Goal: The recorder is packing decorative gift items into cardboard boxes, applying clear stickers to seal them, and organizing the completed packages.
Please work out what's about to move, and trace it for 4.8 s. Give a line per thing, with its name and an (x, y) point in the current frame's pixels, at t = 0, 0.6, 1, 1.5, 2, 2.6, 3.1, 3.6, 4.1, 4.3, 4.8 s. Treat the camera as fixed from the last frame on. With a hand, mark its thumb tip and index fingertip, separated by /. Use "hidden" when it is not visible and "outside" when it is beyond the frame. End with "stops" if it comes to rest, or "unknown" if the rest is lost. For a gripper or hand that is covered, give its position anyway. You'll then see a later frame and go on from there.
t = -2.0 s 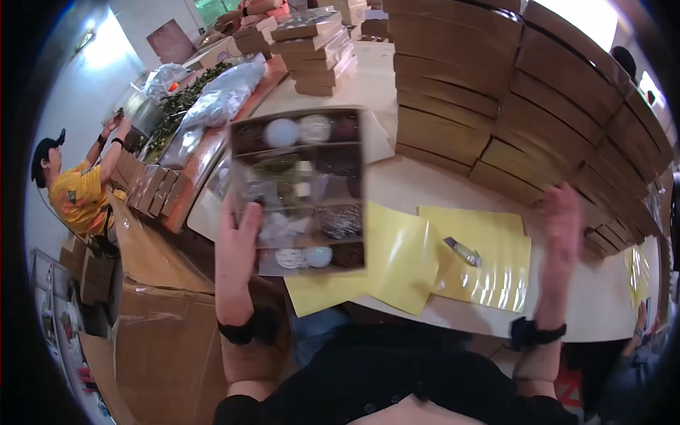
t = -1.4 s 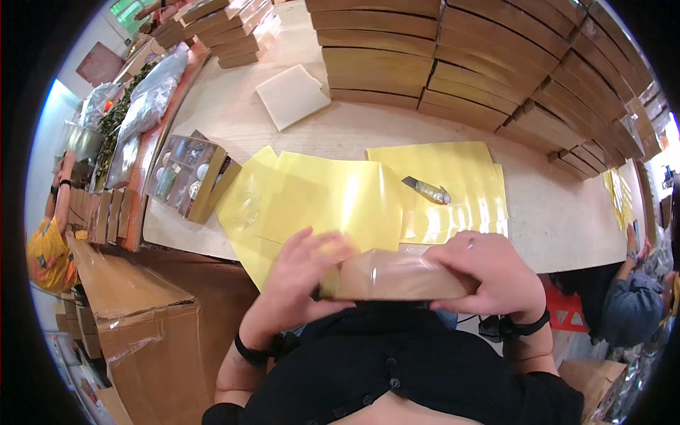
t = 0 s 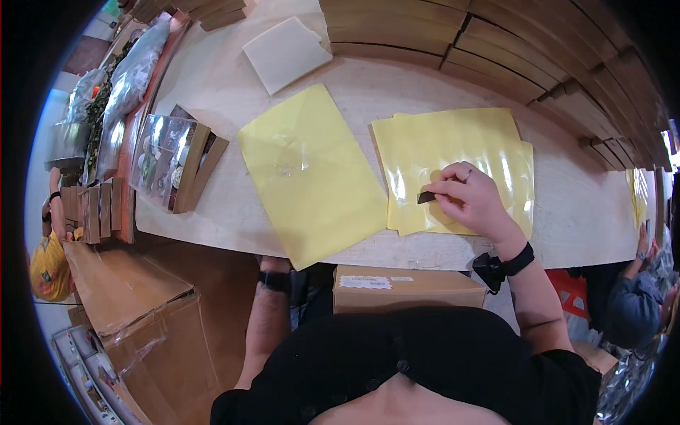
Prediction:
small utility knife blade: (432, 195) (417, 186) (413, 193) (417, 190) (424, 191) (425, 185) (420, 190) (434, 177) (423, 177) (421, 176) (414, 177)
yellow sticker sheet: (452, 170) (452, 167) (454, 170) (448, 177) (449, 182) (448, 179) (448, 178) (456, 181) (454, 170) (450, 162) (443, 154)
clear round sticker: hidden hidden hidden (414, 145) (388, 143) (399, 139) (408, 136) (378, 100) (403, 91) (368, 76) (387, 108)
left hand: (302, 249)/(309, 240) (349, 228)/(360, 208) (387, 210)/(388, 200) (393, 204)/(398, 158) (393, 214)/(389, 160) (388, 205)/(399, 174) (395, 205)/(399, 181) (400, 197)/(407, 154) (405, 194)/(427, 140) (394, 180)/(383, 99) (365, 159)/(393, 126)
right hand: (443, 197)/(434, 190) (426, 190)/(422, 182) (420, 201)/(416, 191) (426, 196)/(422, 188) (430, 196)/(428, 186) (427, 190)/(429, 182) (426, 195)/(429, 186) (439, 179)/(439, 173) (421, 181)/(426, 173) (423, 185)/(428, 175) (415, 181)/(398, 154)

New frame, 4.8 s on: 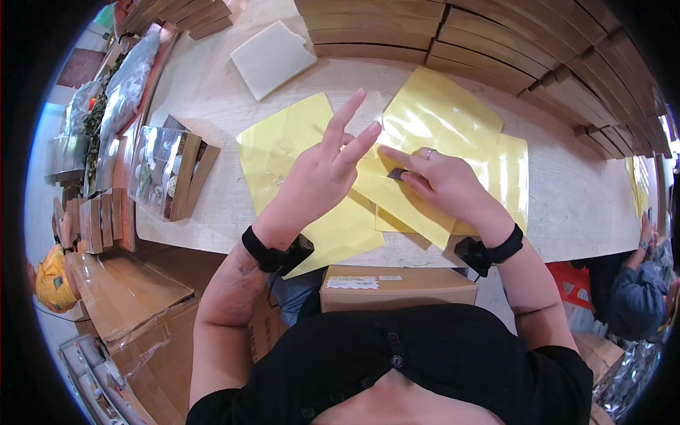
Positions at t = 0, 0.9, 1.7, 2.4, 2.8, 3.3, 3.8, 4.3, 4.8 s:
cardboard gift box with clear lid: (398, 288) (398, 288) (398, 288) (398, 290) (396, 288) (392, 273) (387, 270) (379, 280) (375, 280)
small utility knife blade: (403, 175) (395, 175) (448, 173) stops
clear round sticker: (370, 108) (405, 110) (321, 180) (230, 273) (253, 262) (252, 224) (217, 246) (198, 260) (206, 252)
clear round sticker: hidden hidden (319, 80) (332, 172) (339, 216) (330, 199) (347, 198) (335, 192) (323, 191)
left hand: (352, 160)/(375, 126) (341, 171)/(389, 126) (303, 165)/(259, 74) (339, 329)/(244, 260) (360, 310)/(273, 266) (367, 308)/(284, 241) (367, 316)/(270, 264) (357, 321)/(254, 276) (363, 319)/(257, 280)
right hand: (405, 179)/(386, 153) (401, 176)/(382, 165) (409, 200)/(395, 119) (444, 233)/(445, 226) (423, 294)/(428, 288) (422, 275)/(423, 242) (427, 273)/(423, 263) (421, 308)/(417, 280) (435, 272)/(439, 268)

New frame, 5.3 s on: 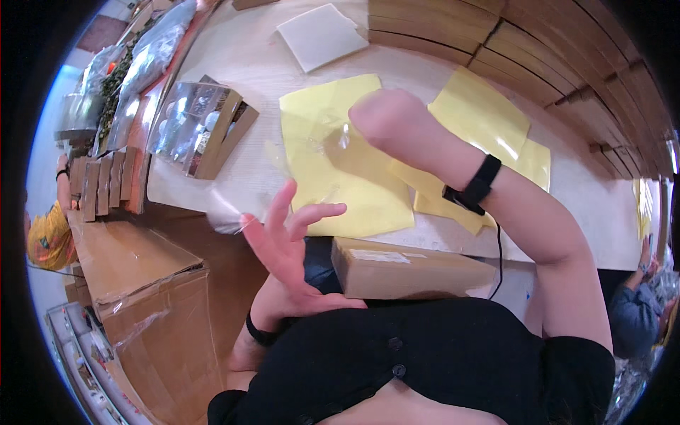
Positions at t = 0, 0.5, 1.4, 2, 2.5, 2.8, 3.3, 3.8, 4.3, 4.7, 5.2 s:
cardboard gift box with clear lid: (412, 271) (412, 271) (412, 271) (412, 271) (410, 273) (422, 275) (436, 270) (410, 261) (423, 277) (432, 276) (435, 269)
clear round sticker: (226, 212) hidden hidden hidden hidden (463, 149) (497, 149) (370, 150) (406, 192) (416, 201) (412, 222)
clear round sticker: (278, 159) hidden hidden (302, 171) (353, 203) (391, 226) (455, 268) (429, 257) hidden hidden hidden
left hand: (366, 307)/(236, 211) (260, 224)/(217, 156) (236, 194)/(203, 179) (294, 219)/(242, 169) (399, 239)/(364, 99) (438, 276)/(441, 166) (421, 272)/(478, 171) (379, 292)/(367, 172) (400, 305)/(421, 223) (401, 306)/(429, 221) (413, 301)/(429, 186)
right hand: (372, 125)/(375, 122) (365, 146)/(367, 141) (358, 113)/(363, 114) (362, 151)/(379, 139) (455, 300)/(468, 258) (450, 295)/(466, 257) (442, 291)/(466, 251) (447, 285)/(470, 244) (461, 260)/(448, 262) (441, 251)/(444, 253) (450, 237)/(459, 201)

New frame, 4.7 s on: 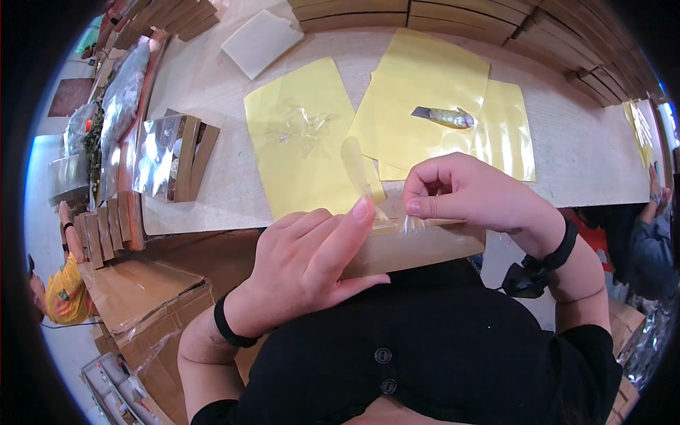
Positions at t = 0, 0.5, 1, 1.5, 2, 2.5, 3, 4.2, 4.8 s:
cardboard gift box with clear lid: (409, 244) (405, 235) (416, 238) (414, 231) (422, 229) (406, 226) (399, 234) stops
clear round sticker: (356, 167) (349, 188) (340, 214) (393, 234) hidden hidden hidden hidden hidden
left hand: (379, 281)/(355, 180) (389, 274)/(342, 144) (313, 220)/(312, 210) (381, 256)/(362, 226) (381, 280)/(352, 169) (397, 263)/(370, 160) (398, 192)/(401, 182) (424, 179)/(419, 161) (421, 164)/(413, 135)
right hand: (406, 214)/(414, 217) (417, 198)/(424, 160) (461, 258)/(471, 211) (460, 253)/(470, 202) (459, 264)/(465, 195) (435, 240)/(429, 216) (423, 246)/(424, 215) (424, 252)/(427, 222) (425, 248)/(430, 223)

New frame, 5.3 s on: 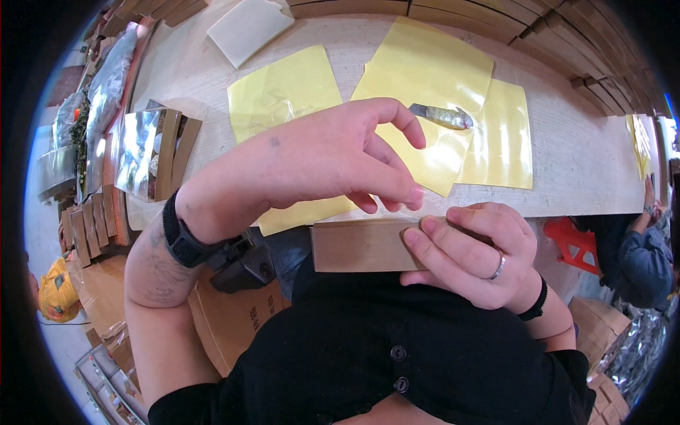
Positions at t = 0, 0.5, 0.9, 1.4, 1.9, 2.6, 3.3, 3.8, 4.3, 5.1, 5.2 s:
cardboard gift box with clear lid: (389, 246) (389, 247) (392, 244) (393, 244) (393, 244) (392, 247) (397, 237) (393, 247) (406, 257) stops
small utility knife blade: (443, 117) (443, 117) (443, 117) (443, 117) (443, 117) (443, 117) (443, 117) (443, 117) (443, 117) (376, 158) (366, 159)
yellow sticker sheet: (427, 96) (427, 96) (427, 96) (427, 96) (427, 96) (427, 96) (427, 96) (427, 96) (427, 96) (407, 101) (405, 100)
left hand: (419, 192)/(413, 151) (389, 120)/(399, 87) (418, 178)/(411, 191) (411, 208)/(404, 204) (421, 183)/(408, 178) (391, 117)/(380, 87) (419, 205)/(403, 201) (416, 218)/(412, 207) (356, 275)/(380, 247) (352, 197)/(348, 166) (353, 195)/(347, 164)
right hand: (415, 265)/(419, 238) (415, 265)/(419, 241) (413, 266)/(418, 239) (411, 267)/(418, 237) (412, 265)/(420, 238) (416, 266)/(424, 242) (414, 266)/(446, 252) (413, 274)/(443, 227) (458, 288)/(470, 231) (395, 154)/(391, 143) (385, 161)/(380, 151)

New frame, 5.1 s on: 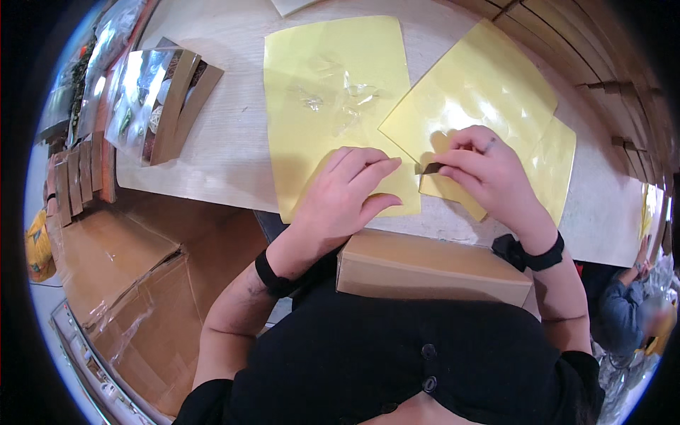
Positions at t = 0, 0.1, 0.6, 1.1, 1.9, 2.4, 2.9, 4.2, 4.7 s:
cardboard gift box with clear lid: (431, 269) (431, 269) (431, 269) (431, 269) (431, 269) (445, 265) (418, 240) (453, 248) (455, 245)
small utility knife blade: (435, 168) (425, 167) (422, 174) (398, 169) (406, 143) stops
clear round sticker: hidden hidden hidden (346, 114) hidden hidden (462, 113) (407, 262) hidden
left hand: (392, 200)/(397, 166) (394, 198)/(397, 164) (393, 198)/(395, 187) (369, 195)/(369, 140) (423, 288)/(450, 128) (437, 286)/(527, 196) (420, 291)/(463, 192) (402, 251)/(399, 225) (425, 247)/(427, 191)
right hand: (450, 167)/(449, 154) (439, 171)/(437, 159) (433, 180)/(427, 162) (409, 177)/(407, 160) (512, 260)/(504, 224) (472, 307)/(494, 260) (452, 303)/(482, 262) (486, 321)/(521, 255) (490, 320)/(523, 256)

